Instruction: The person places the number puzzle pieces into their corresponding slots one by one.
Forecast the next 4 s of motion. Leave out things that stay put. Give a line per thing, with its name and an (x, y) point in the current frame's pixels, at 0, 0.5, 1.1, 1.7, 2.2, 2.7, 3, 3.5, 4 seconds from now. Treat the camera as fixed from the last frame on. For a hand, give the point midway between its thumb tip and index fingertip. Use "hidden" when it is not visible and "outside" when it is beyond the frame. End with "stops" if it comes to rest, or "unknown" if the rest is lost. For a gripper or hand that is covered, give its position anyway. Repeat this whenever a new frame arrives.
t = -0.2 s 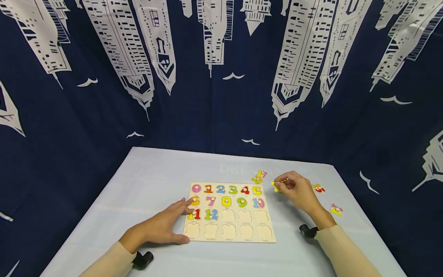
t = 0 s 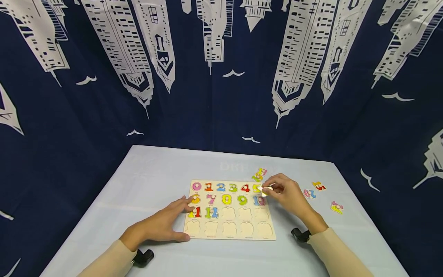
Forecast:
yellow-green number 13 puzzle piece: (263, 190) (241, 204) (228, 206) (225, 212) (226, 213) stops
right hand: (268, 190) (245, 204) (232, 204) (232, 212) (232, 214) (243, 216) (256, 202) (263, 176) (263, 176)

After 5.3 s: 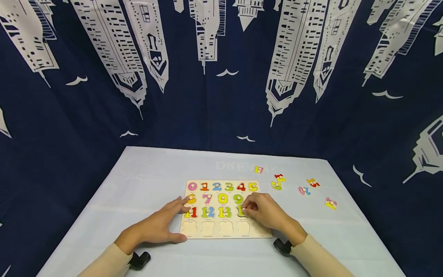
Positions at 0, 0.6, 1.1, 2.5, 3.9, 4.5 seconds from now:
green-yellow number 16 puzzle piece: (241, 211) (239, 211) (239, 212) (240, 211) (244, 203) (269, 201)
right hand: (248, 211) (246, 213) (245, 212) (244, 211) (251, 205) (275, 203)

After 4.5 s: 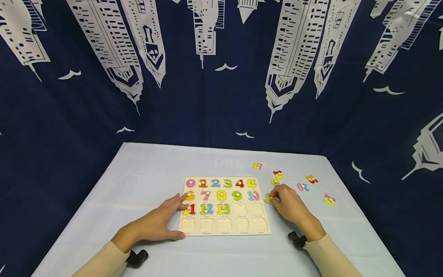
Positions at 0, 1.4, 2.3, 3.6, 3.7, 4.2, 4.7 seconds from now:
yellow-pink number 14 puzzle piece: (330, 200) (330, 200) (313, 202) (240, 208) stops
right hand: (274, 200) (307, 198) (318, 200) (247, 208) stops

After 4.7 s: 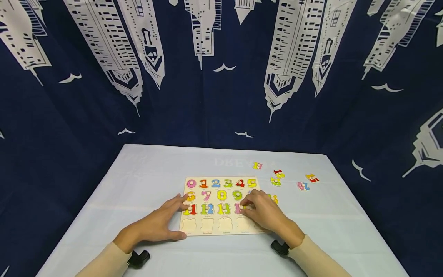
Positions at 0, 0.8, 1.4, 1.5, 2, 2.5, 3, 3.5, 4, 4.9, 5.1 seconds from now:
yellow-red number 15 puzzle piece: (312, 178) (312, 178) (312, 178) (312, 178) (310, 178) (309, 179) (296, 180) (272, 194) (257, 208) stops
right hand: (246, 209) (266, 198) (304, 180) (313, 177) (319, 180) (317, 180) (303, 180) (278, 195) (264, 208) stops

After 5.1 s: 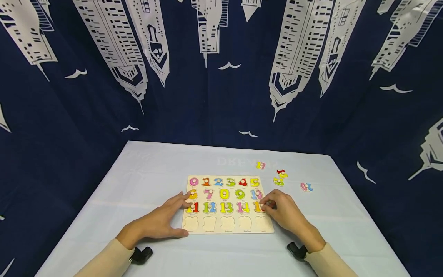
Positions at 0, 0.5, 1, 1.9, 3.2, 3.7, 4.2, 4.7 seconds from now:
green-yellow number 16 puzzle piece: (275, 200) (275, 200) (275, 200) (275, 200) (271, 201) (233, 204) (192, 224) (189, 223)
right hand: (266, 207) (266, 209) (266, 210) (288, 206) (276, 201) (241, 203) (200, 223) (195, 222)

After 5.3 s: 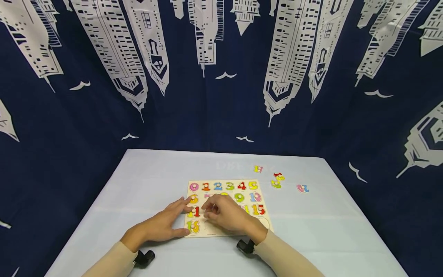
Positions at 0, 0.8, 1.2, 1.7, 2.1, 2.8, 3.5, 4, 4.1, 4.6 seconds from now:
yellow-pink number 17 puzzle piece: (258, 168) (258, 168) (256, 168) (256, 170) (254, 175) (222, 213) (208, 225) stops
right hand: (210, 213) (263, 168) (262, 168) (262, 169) (260, 174) (228, 213) (213, 226) (217, 219) (225, 211) (262, 185)

